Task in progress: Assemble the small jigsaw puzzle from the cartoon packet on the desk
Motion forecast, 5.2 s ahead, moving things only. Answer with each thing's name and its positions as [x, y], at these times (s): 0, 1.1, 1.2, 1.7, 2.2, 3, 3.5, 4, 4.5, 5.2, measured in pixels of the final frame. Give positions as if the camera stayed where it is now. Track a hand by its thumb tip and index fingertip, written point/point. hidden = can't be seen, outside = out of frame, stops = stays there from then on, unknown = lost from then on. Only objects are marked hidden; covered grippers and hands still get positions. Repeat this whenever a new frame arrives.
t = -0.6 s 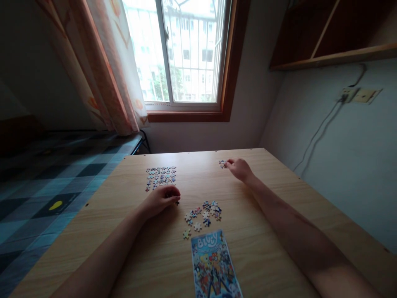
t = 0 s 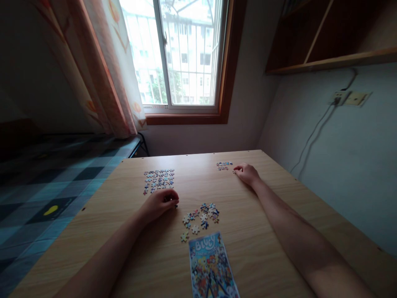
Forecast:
small jigsaw piece: [176, 206] [177, 206] [177, 206] [177, 205] [177, 206] [176, 193] [186, 195] [231, 163] [237, 169] [234, 167]
left hand: [178, 202]/[177, 202] [179, 202]/[178, 203] [179, 202]/[178, 203] [178, 202]/[178, 203] [179, 202]/[178, 203] [176, 188]/[175, 187] [185, 193]/[186, 190] [175, 188]/[178, 183] [180, 191]/[184, 194] [184, 194]/[185, 197]
right hand: [236, 171]/[234, 170] [233, 168]/[233, 169] [233, 168]/[232, 169] [233, 168]/[232, 168] [233, 168]/[232, 169] [195, 189]/[192, 189] [187, 195]/[187, 198] [231, 163]/[231, 165] [238, 168]/[238, 167] [236, 167]/[234, 166]

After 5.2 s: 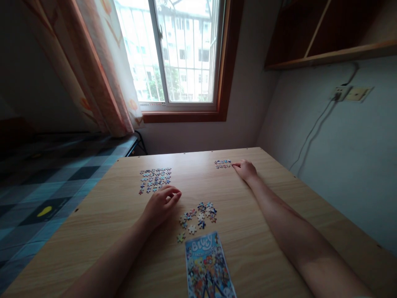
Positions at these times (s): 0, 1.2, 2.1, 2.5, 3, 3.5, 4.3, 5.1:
small jigsaw piece: hidden hidden [215, 183] [217, 179] [216, 181] [221, 173] [221, 173] hidden
left hand: [181, 194]/[181, 197] [186, 213]/[185, 211] [182, 219]/[186, 216] [181, 219]/[184, 217] [183, 219]/[184, 216] [183, 218]/[184, 215] [185, 218]/[186, 214] [184, 217]/[187, 211]
right hand: [234, 165]/[233, 164] [210, 184]/[208, 184] [214, 180]/[216, 182] [221, 176]/[220, 177] [218, 180]/[218, 178] [222, 173]/[222, 173] [222, 173]/[220, 171] unknown

